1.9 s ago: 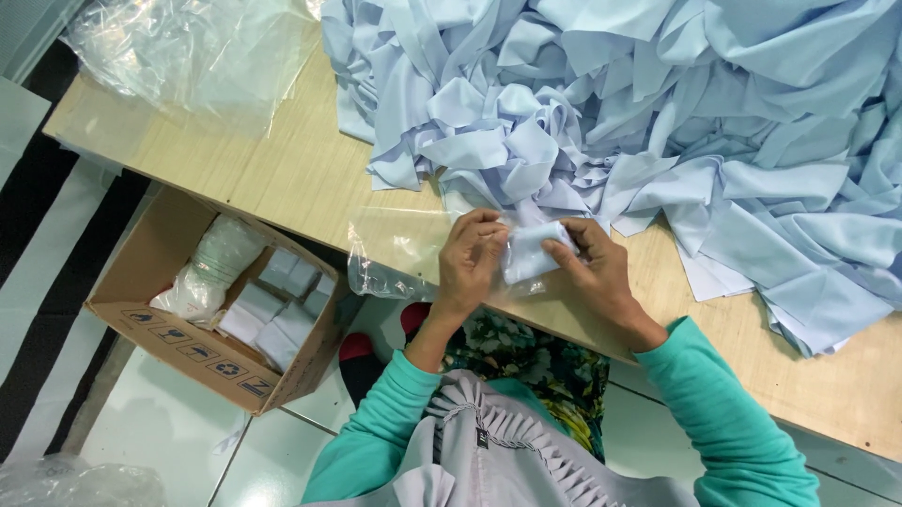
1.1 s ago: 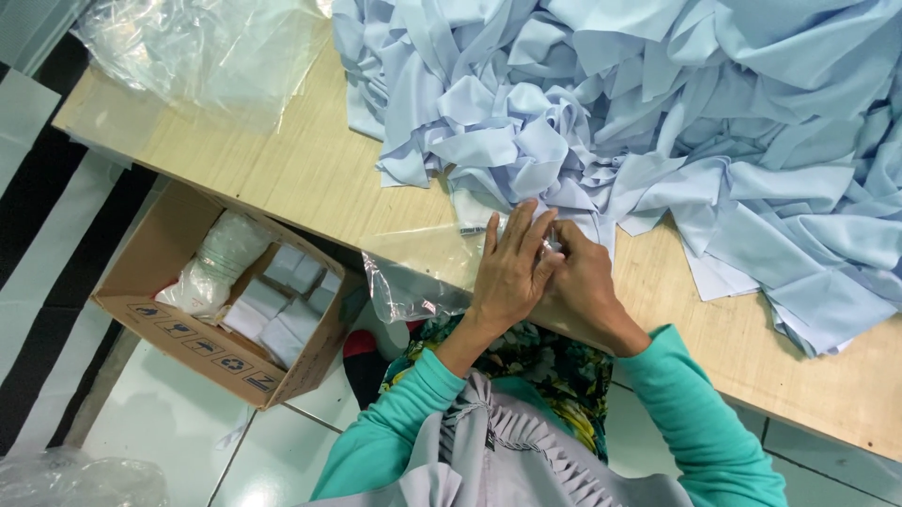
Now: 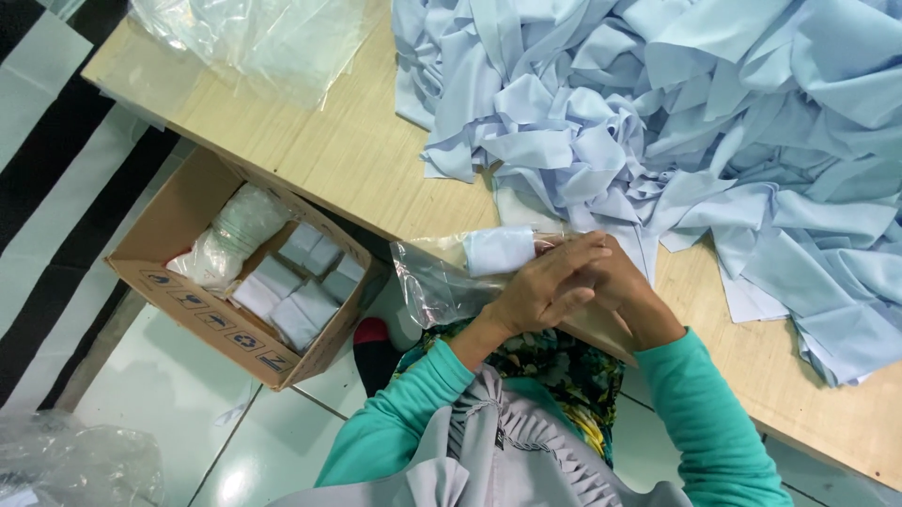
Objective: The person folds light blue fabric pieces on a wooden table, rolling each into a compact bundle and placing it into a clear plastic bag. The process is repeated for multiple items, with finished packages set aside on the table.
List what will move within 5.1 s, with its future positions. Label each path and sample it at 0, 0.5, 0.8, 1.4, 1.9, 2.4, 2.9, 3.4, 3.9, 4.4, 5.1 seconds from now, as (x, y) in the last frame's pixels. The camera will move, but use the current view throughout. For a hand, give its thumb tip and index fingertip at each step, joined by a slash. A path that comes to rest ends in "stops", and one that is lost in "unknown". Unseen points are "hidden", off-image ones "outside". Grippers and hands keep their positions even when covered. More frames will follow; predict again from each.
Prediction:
rolled light blue fabric bundle: (499, 251) (482, 244) (454, 245) (429, 244) (428, 239) (443, 219) (410, 205) (338, 130) stops
clear plastic bag: (483, 270) (484, 264) (481, 266) (486, 271) (493, 267) (504, 257) (472, 243) (397, 163) (402, 157) stops
light blue fabric piece with dark blue trim: hidden hidden hidden hidden hidden hidden hidden hidden hidden (736, 178) (709, 193)
left hand: (599, 297)/(611, 248) (594, 281)/(590, 220) (565, 260)/(548, 200) (507, 247)/(511, 204) (516, 282)/(514, 232) (491, 293)/(503, 241) (441, 279)/(461, 229) (377, 202)/(377, 149) (589, 153)/(603, 129) (620, 144)/(655, 86) (625, 157)/(619, 146)
right hand: (562, 263)/(555, 262) (555, 262)/(540, 252) (550, 266)/(529, 222) (550, 250)/(523, 250) (571, 254)/(562, 280) (598, 243)/(586, 262) (527, 283)/(538, 212) (584, 182)/(580, 162) (697, 68)/(691, 39) (671, 205)/(664, 191) (813, 192)/(798, 190)

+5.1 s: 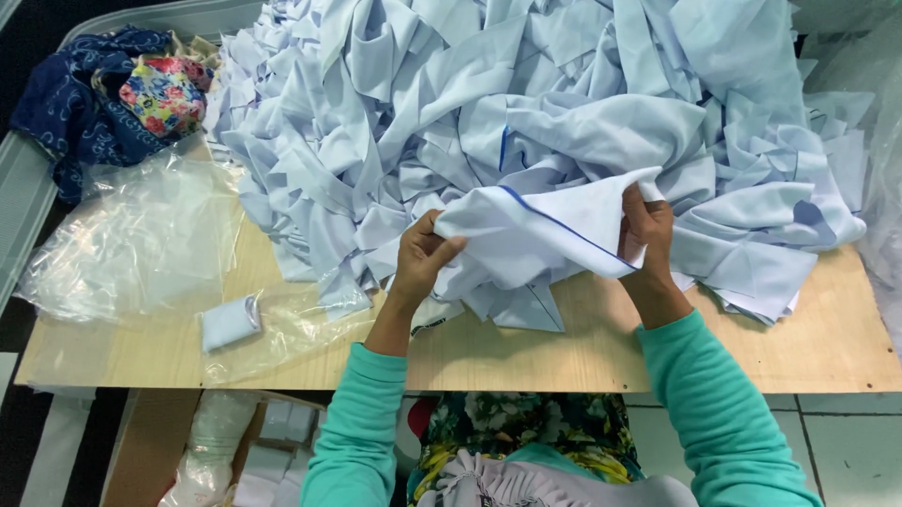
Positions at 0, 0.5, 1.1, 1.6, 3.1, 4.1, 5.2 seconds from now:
light blue fabric piece with dark blue trim: (547, 231) (581, 243) (586, 245) (579, 243) (531, 265) (529, 349) (575, 341)
left hand: (462, 239)/(453, 233) (463, 286)/(468, 259) (415, 255)/(420, 250) (432, 253)/(432, 225) (345, 228)/(348, 231) (330, 311)/(325, 319) (525, 295)/(526, 268)
right hand: (626, 188)/(616, 191) (688, 163)/(693, 141) (752, 183)/(799, 145) (740, 212)/(702, 154) (695, 246)/(724, 188) (698, 297)/(709, 260) (614, 343)/(630, 293)

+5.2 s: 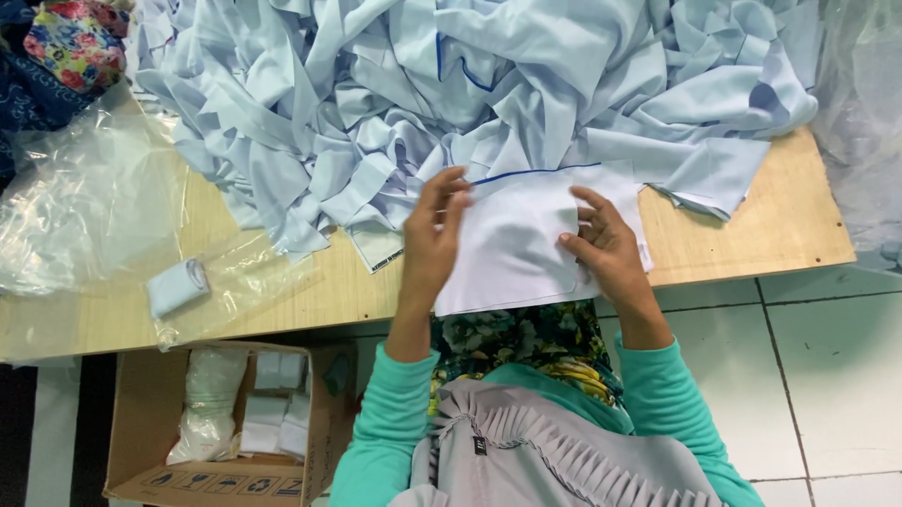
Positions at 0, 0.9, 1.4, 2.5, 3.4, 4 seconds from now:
light blue fabric piece with dark blue trim: (521, 239) (541, 235) (527, 235) (538, 241) (528, 238) (529, 234)
left hand: (462, 196)/(461, 168) (442, 233)/(443, 220) (414, 233)/(424, 218) (449, 223)/(442, 206) (444, 225)/(433, 198) (443, 225)/(434, 202)
right hand: (563, 239)/(576, 188) (646, 245)/(656, 219) (561, 224)/(583, 227) (599, 188)/(605, 172) (578, 170)/(585, 167) (571, 171)/(577, 160)

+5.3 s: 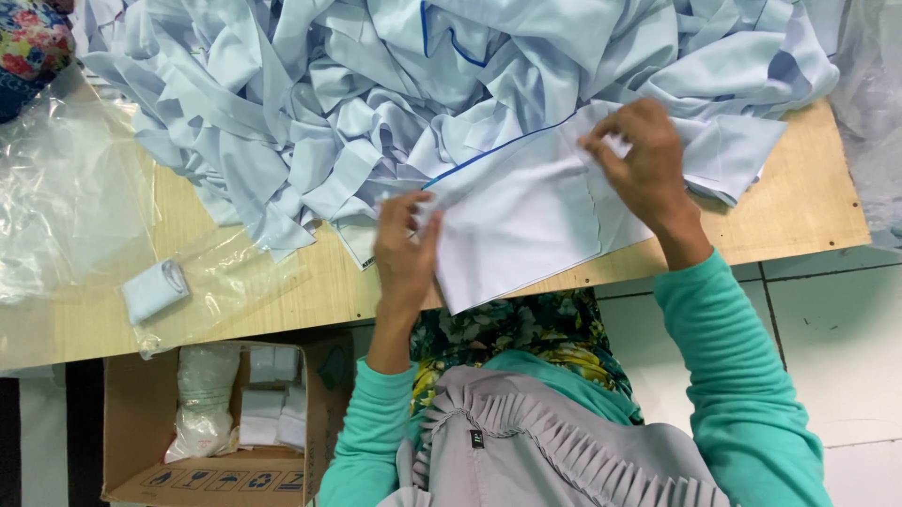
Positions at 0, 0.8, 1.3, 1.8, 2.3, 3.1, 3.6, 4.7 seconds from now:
light blue fabric piece with dark blue trim: (524, 214) (525, 216) (521, 222) (527, 235) (529, 242) (534, 242) (541, 243) (562, 234)
left hand: (440, 215)/(430, 195) (469, 234)/(480, 217) (434, 233)/(417, 184) (428, 253)/(432, 254) (421, 257)/(430, 263) (437, 288)/(445, 288) (444, 296)/(452, 296) (501, 252)/(514, 245)
right hand: (584, 137)/(595, 134) (560, 147)/(563, 122) (556, 156)/(556, 143) (587, 215)/(583, 210) (590, 247)/(580, 243) (601, 242)/(592, 244) (604, 241)/(593, 242) (592, 271)/(594, 239)

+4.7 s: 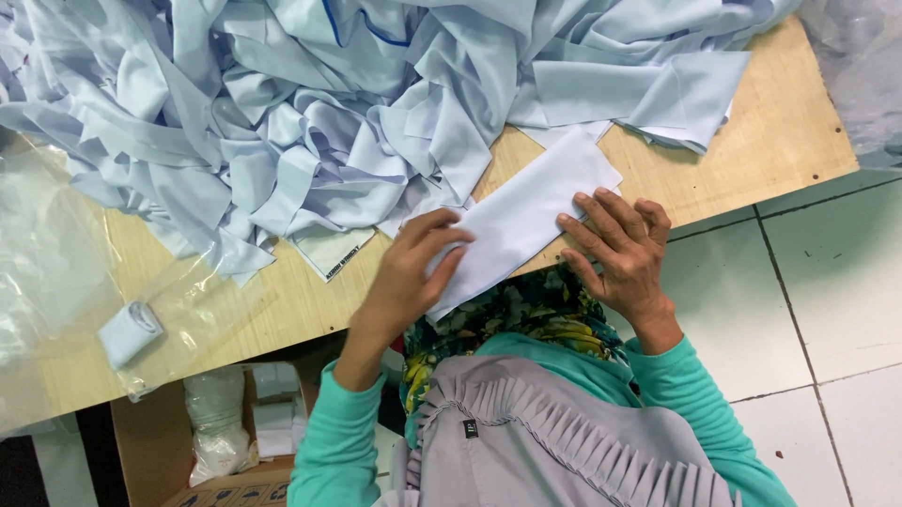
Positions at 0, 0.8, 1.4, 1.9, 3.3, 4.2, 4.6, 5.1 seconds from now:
light blue fabric piece with dark blue trim: (521, 218) (533, 219) (521, 229) (523, 230) (486, 257) (496, 246) (510, 229) (527, 213)
left hand: (460, 248)/(471, 239) (527, 226)/(540, 184) (528, 225)/(543, 169) (532, 210)/(535, 179) (509, 171)/(525, 182) (514, 186)/(520, 172) (532, 170)/(523, 151) (533, 157)/(527, 138)
right hand: (560, 251)/(558, 217) (572, 181)/(608, 168) (565, 198)/(565, 160) (595, 186)/(620, 130) (536, 219)/(509, 169) (535, 211)/(562, 208) (567, 175)/(583, 169) (569, 166)/(581, 140)

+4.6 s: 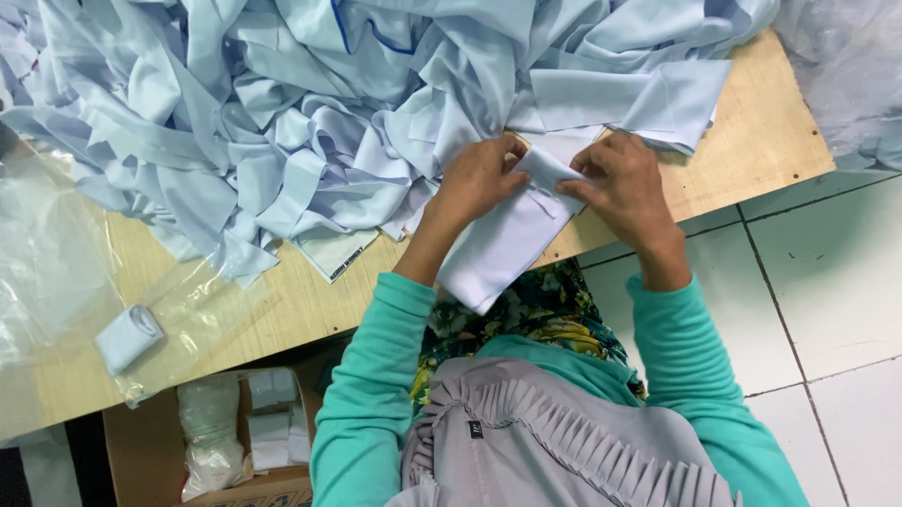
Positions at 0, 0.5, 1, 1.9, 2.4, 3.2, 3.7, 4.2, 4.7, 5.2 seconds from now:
light blue fabric piece with dark blue trim: (509, 231) (526, 215) (526, 216) (523, 227) (521, 227) (534, 213) stops
left hand: (530, 174)/(521, 156) (531, 161)/(525, 144) (523, 164)/(522, 148) (518, 170)/(513, 165) (518, 184)/(512, 163) (522, 265)/(518, 217) (499, 264)/(500, 257) (499, 271)/(500, 265) (527, 191)/(532, 136) (517, 195)/(532, 148)
right hand: (563, 178)/(578, 172) (565, 169)/(575, 145) (567, 171)/(571, 156) (575, 197)/(558, 194) (552, 187)/(566, 156) (558, 184)/(574, 173) (552, 184)/(572, 174) stops

